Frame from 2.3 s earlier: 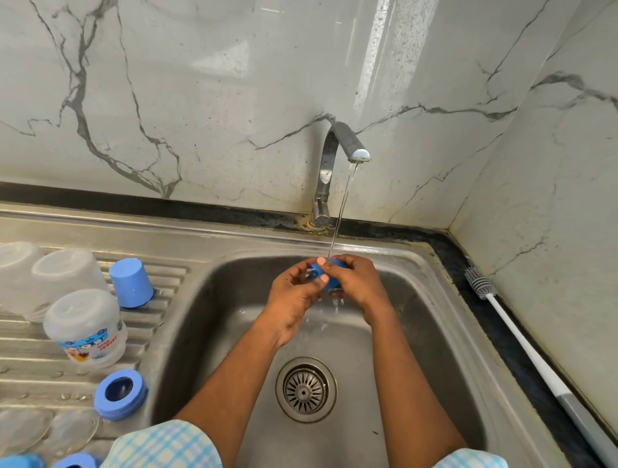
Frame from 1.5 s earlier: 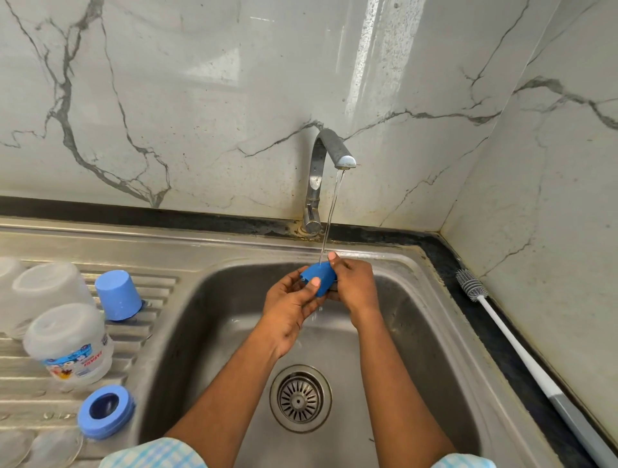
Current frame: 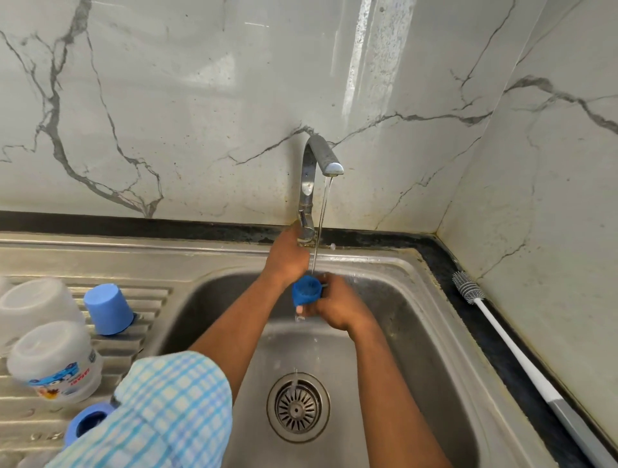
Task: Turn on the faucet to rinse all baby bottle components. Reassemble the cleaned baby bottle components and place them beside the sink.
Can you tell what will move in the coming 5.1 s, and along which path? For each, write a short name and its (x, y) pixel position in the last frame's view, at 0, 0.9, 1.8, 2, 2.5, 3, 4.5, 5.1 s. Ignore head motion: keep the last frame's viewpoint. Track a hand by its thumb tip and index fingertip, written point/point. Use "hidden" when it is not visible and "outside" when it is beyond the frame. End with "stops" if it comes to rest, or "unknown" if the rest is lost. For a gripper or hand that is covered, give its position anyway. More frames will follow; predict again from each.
dark blue dome cap: (307, 290) (336, 305) (360, 379) (370, 333) (353, 377) outside outside outside
left hand: (298, 249)/(309, 223) (286, 351)/(289, 314) (272, 407)/(275, 371) (273, 381)/(277, 344) (271, 398)/(272, 363) (71, 453)/(98, 416) (212, 418)/(227, 384) outside/(208, 440)
right hand: (298, 314)/(305, 285) (325, 323)/(335, 286) (337, 390)/(361, 368) (347, 348)/(371, 330) (334, 388)/(373, 343) outside/(126, 455) (218, 422)/(221, 381) (89, 402)/(70, 382)

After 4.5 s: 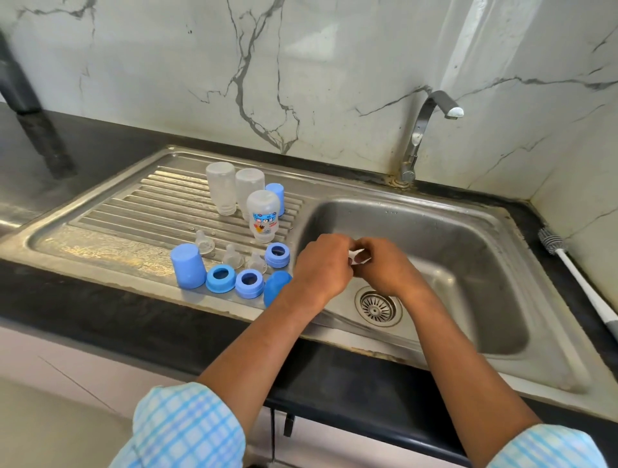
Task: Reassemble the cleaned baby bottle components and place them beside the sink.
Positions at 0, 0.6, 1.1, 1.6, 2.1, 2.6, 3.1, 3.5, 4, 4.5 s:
clear bottle nipple: (256, 262) (256, 262) (255, 261) (305, 221) (343, 237) (340, 247) (366, 236) (436, 206) (423, 255) (432, 232)
light blue screw ring: (277, 255) (277, 255) (277, 255) (277, 255) (277, 255) (281, 256) (336, 207) (378, 211) (392, 223) (385, 236)
left hand: (348, 259)/(356, 246) (342, 281)/(341, 274) unknown
right hand: (346, 269)/(346, 250) (291, 227)/(279, 218) (261, 262)/(252, 247) (307, 213)/(305, 214) (336, 241)/(337, 234) (331, 250)/(340, 247) (360, 238)/(364, 229) (426, 205)/(438, 198) (417, 240)/(423, 255) (420, 241)/(425, 234)

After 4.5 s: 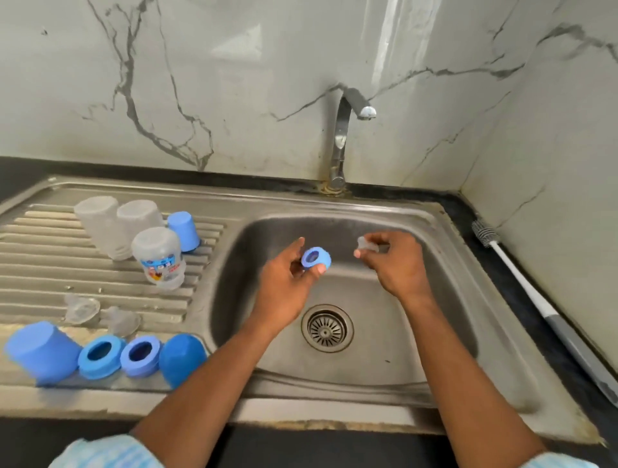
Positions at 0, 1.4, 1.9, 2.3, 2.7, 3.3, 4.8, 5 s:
clear bottle nipple: (366, 245) (329, 255) (325, 256) (322, 258) (319, 259) (318, 256) (371, 233) (359, 245)
light blue screw ring: (316, 259) (329, 254) (331, 259) (329, 260) (333, 250) (333, 250) (364, 244) (353, 255)
left hand: (319, 262)/(305, 238) (316, 251)/(334, 260) (321, 265)/(329, 265) (314, 272)/(323, 268) (315, 267)/(320, 269) (311, 262)/(318, 262) (317, 280)/(321, 257) (314, 278)/(321, 252)
right hand: (355, 257)/(360, 248) (315, 263)/(329, 240) (329, 254)/(329, 235) (316, 265)/(322, 261) (319, 257)/(326, 243) (321, 259)/(327, 235) (348, 251)/(362, 248) (340, 263)/(351, 257)

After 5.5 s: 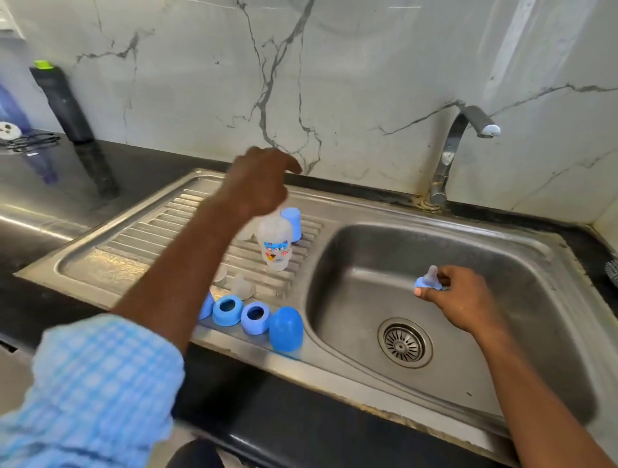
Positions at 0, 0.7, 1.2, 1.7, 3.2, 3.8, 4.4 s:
clear bottle nipple: (432, 274) (426, 275) (454, 272) (466, 292) (490, 257) (498, 244) (489, 242)
light blue screw ring: (429, 284) (425, 286) (448, 282) (460, 300) (465, 253) (475, 259) (472, 255)
plain clear baby bottle: (245, 230) (237, 211) (366, 216) (412, 268) (420, 259) (441, 278) (437, 281)
left hand: (271, 181)/(297, 165) (238, 217)/(234, 187) (384, 220)/(360, 193) (415, 280)/(416, 239) (408, 251)/(413, 249) (452, 310)/(436, 266) (451, 307)/(447, 265)
right hand: (414, 289)/(424, 281) (411, 291)/(421, 280) (435, 284)/(445, 279) (456, 283)/(463, 289) (457, 263)/(468, 236) (472, 235)/(473, 259) (453, 253)/(467, 253)

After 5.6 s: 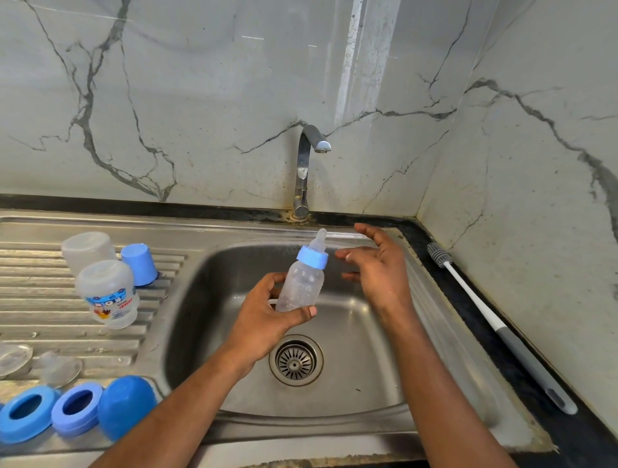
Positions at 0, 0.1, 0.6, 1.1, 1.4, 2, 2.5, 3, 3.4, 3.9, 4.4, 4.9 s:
clear bottle nipple: (319, 240) (323, 243) (326, 248) (309, 253) (309, 242) (296, 239) (267, 252) (260, 260) (272, 254) (321, 243) (314, 244) (276, 269)
light blue screw ring: (312, 258) (316, 259) (320, 265) (309, 273) (307, 260) (295, 259) (274, 270) (267, 277) (278, 270) (325, 257) (319, 259) (288, 274)
plain clear baby bottle: (300, 288) (303, 289) (308, 297) (310, 305) (304, 290) (292, 285) (281, 303) (276, 308) (287, 300) (331, 284) (326, 285) (311, 282)
tall light blue cap: outside outside outside outside outside outside outside outside outside (256, 248) (284, 275) (254, 267)
left hand: (316, 308)/(295, 276) (318, 309)/(297, 278) (322, 319)/(310, 288) (318, 326)/(322, 287) (322, 312)/(311, 266) (312, 309)/(290, 261) (158, 348)/(149, 312) outside outside (271, 248)/(253, 235) (293, 273)/(279, 269) (242, 258)/(247, 260)
right hand: (349, 256)/(353, 226) (338, 267)/(345, 223) (310, 280)/(317, 238) (305, 284)/(301, 257) (295, 269)/(301, 245) (275, 301)/(290, 260) (264, 313)/(284, 266) (260, 321)/(279, 271) (270, 313)/(290, 266) (312, 290)/(338, 261) (307, 291)/(331, 258) (299, 304)/(305, 262)

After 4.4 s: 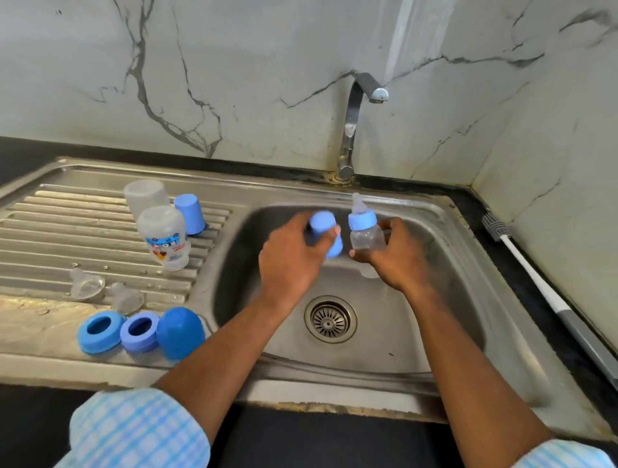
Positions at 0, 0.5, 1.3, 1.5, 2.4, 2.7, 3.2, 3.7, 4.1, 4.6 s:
clear bottle nipple: (358, 205) (319, 227) hidden hidden hidden hidden hidden hidden hidden hidden
light blue screw ring: (362, 220) (330, 233) hidden hidden hidden hidden hidden hidden hidden hidden
plain clear baby bottle: (368, 247) (353, 242) (343, 246) (338, 245) outside outside outside outside stops
tall light blue cap: (326, 233) (297, 224) (317, 196) (320, 191) outside outside outside outside stops
clear bottle nipple: (126, 298) (126, 298) (126, 298) (126, 298) (126, 298) (126, 298) (126, 298) (126, 298) (112, 283) (89, 257)
left hand: (336, 232)/(321, 227) (285, 213)/(289, 216) (324, 215)/(306, 193) (332, 221)/(325, 214) outside outside outside (72, 306)/(90, 273) (107, 291)/(122, 272) (79, 268)/(82, 242)
right hand: (348, 251)/(375, 220) (340, 264)/(348, 222) (330, 246)/(340, 224) (324, 240)/(336, 220) outside/(17, 281) outside/(28, 294) (4, 311)/(33, 284) (140, 249)/(152, 239) (172, 269)/(183, 256) (120, 325)/(126, 290)

